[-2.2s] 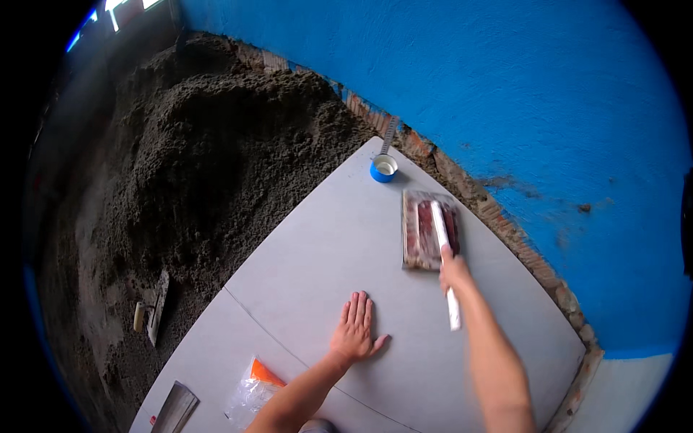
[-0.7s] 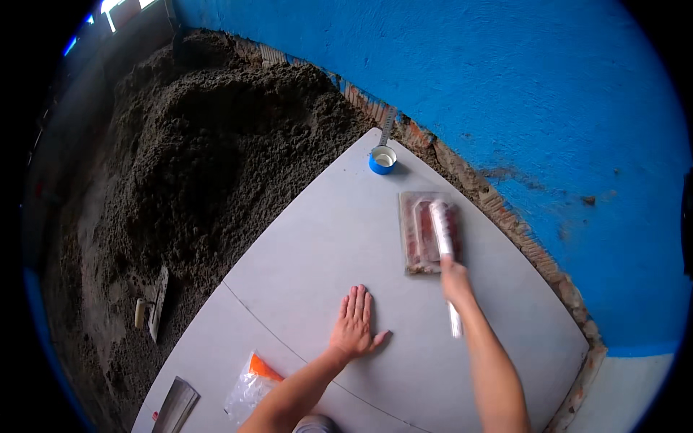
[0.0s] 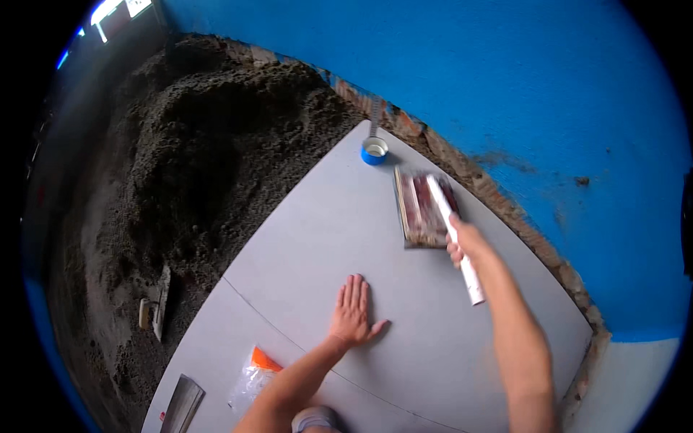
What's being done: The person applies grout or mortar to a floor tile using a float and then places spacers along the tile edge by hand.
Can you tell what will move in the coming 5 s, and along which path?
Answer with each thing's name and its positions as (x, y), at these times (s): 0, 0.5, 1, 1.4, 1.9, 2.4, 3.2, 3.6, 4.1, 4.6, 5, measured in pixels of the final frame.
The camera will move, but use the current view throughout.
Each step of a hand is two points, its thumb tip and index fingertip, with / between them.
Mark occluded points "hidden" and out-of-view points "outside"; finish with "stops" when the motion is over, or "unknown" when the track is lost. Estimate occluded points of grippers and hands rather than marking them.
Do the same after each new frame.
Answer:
rubber tile-beating float with white handle: (432, 213) (486, 259) (503, 277) (542, 298) (568, 304) (579, 307) (582, 332) (561, 358) (546, 347) (541, 335) (615, 283)
left hand: (385, 320)/(362, 283) (382, 321)/(366, 283) (407, 324)/(412, 277) (419, 329)/(426, 281) (415, 326)/(421, 275) (411, 320)/(415, 271) (409, 316)/(412, 265) (422, 319)/(430, 269) (415, 314)/(422, 262) (418, 319)/(426, 271) (419, 311)/(416, 282)
right hand: (451, 214)/(450, 240) (501, 265)/(491, 288) (513, 285)/(501, 307) (537, 326)/(527, 338) (558, 343)/(545, 347) (567, 349)/(551, 352) (588, 345)/(573, 355) (564, 365)/(553, 374) (552, 359)/(537, 371) (544, 353)/(534, 362) (599, 337)/(580, 348)

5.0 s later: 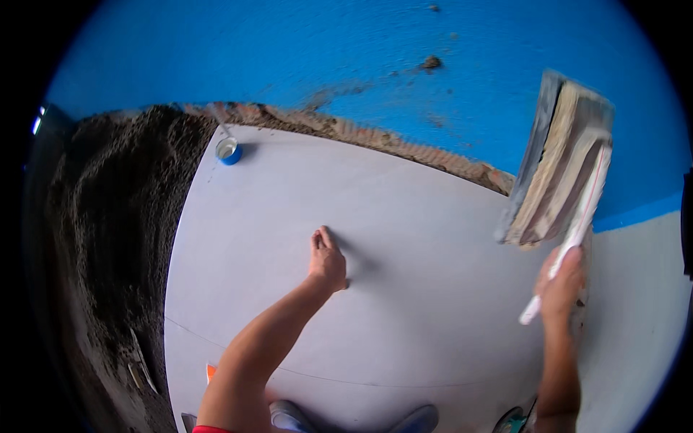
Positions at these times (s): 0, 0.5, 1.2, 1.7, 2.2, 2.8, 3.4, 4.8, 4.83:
rubber tile-beating float with white handle: (561, 173) (506, 147) (426, 209) (476, 196) (505, 200) (418, 277) (576, 266) (462, 334) (479, 336)
left hand: (341, 277)/(327, 249) (335, 269)/(327, 244) (351, 273)/(339, 236) (346, 272)/(334, 236) (343, 278)/(333, 247) (231, 319)/(204, 297) (236, 350)/(196, 316) (352, 330)/(335, 306) (352, 330)/(334, 305)
right hand: (562, 249)/(542, 267) (538, 215)/(518, 243) (438, 237)/(444, 257) (481, 249)/(478, 258) (524, 264)/(501, 272) (437, 297)/(435, 321) (583, 337)/(554, 337) (463, 355)/(450, 371) (482, 357)/(466, 373)

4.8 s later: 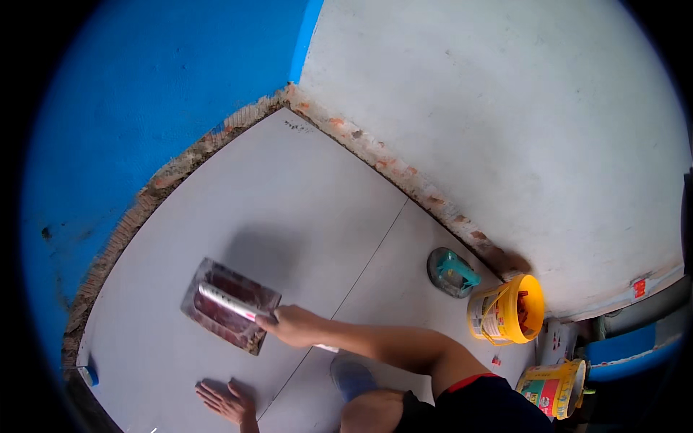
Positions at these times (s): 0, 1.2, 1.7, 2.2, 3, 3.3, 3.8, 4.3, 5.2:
rubber tile-beating float with white handle: (236, 306) (238, 133) (253, 144) (294, 195) (305, 159) (218, 336) (143, 340) (194, 351) (131, 368)
left hand: (229, 384)/(200, 386) (230, 392)/(200, 392) (231, 391)/(200, 392) (229, 387)/(200, 386) (233, 389)/(201, 386) (236, 398)/(203, 390) outside (254, 416)/(215, 413) outside
right hand: (257, 317)/(284, 330) (272, 128)/(284, 159) (280, 138)/(289, 164) (322, 191)/(330, 221) (343, 240)/(339, 255) (244, 341)/(268, 334) (169, 321)/(200, 333) (206, 340)/(235, 339) (136, 356)/(164, 364)

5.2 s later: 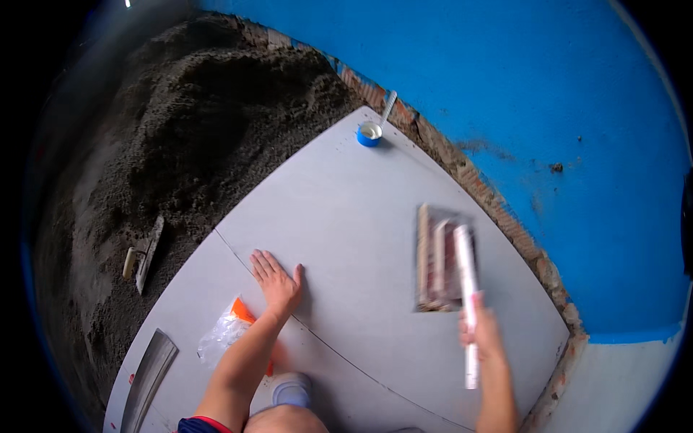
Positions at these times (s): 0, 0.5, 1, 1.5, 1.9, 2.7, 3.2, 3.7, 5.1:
rubber tile-beating float with white handle: (450, 266) (456, 262) (420, 228) (438, 189) (420, 214) (379, 206) (444, 163) (347, 190) (433, 277)
left hand: (296, 267)/(262, 254) (309, 271)/(284, 247) (312, 272)/(290, 244) (311, 271)/(287, 245) (317, 273)/(293, 245) (313, 272)/(286, 245) (300, 274)/(268, 253) (293, 273)/(261, 253) (291, 269)/(262, 249)
right hand: (481, 295)/(466, 320) (474, 276)/(464, 298) (442, 234)/(440, 257) (477, 210)/(468, 240) (439, 225)/(437, 249) (398, 221)/(398, 249) (487, 224)/(469, 251) (400, 213)/(396, 245) (461, 289)/(455, 312)

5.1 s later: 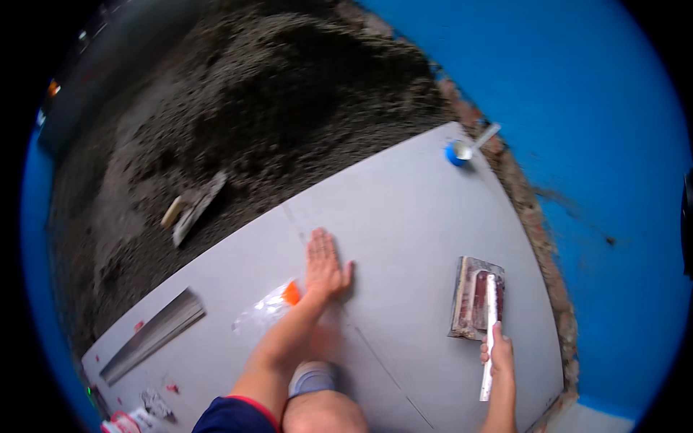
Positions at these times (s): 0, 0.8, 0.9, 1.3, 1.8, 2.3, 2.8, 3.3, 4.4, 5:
rubber tile-beating float with white handle: (480, 304) (467, 247) (456, 246) (582, 214) (510, 207) (482, 199) (460, 216) (456, 223) (441, 317) (445, 341)
left hand: (349, 262)/(325, 235) (392, 255)/(369, 224) (394, 254)/(371, 224) unknown
right hand: (502, 322)/(488, 341) (477, 263)/(467, 288) (469, 268)/(456, 292) (593, 279)/(567, 293) (539, 235)/(522, 257) (516, 225)/(504, 249) (479, 234)/(473, 257) (473, 242)/(468, 260) (451, 346)/(439, 367) (449, 368)/(432, 384)

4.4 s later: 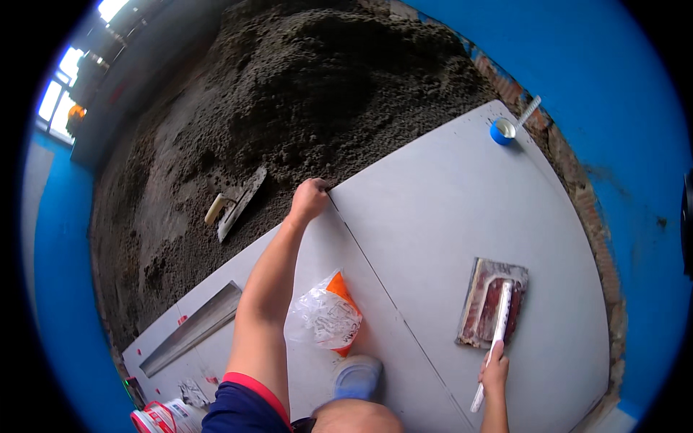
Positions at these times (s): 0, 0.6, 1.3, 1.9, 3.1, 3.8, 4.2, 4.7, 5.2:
rubber tile-beating float with white handle: (494, 309) (497, 335) hidden (514, 361) (584, 337) (531, 318) (526, 362) (585, 388) (528, 399)
left hand: (320, 193)/(326, 187) (319, 189)/(320, 192) (396, 300)/(425, 251) (455, 333)/(446, 309) (454, 339)/(442, 312) (461, 337)/(443, 308) (457, 339)/(442, 311) (440, 320)/(429, 296) (430, 306)/(418, 281)
right hand: (503, 340)/(489, 363) (499, 364)/(480, 382) unknown

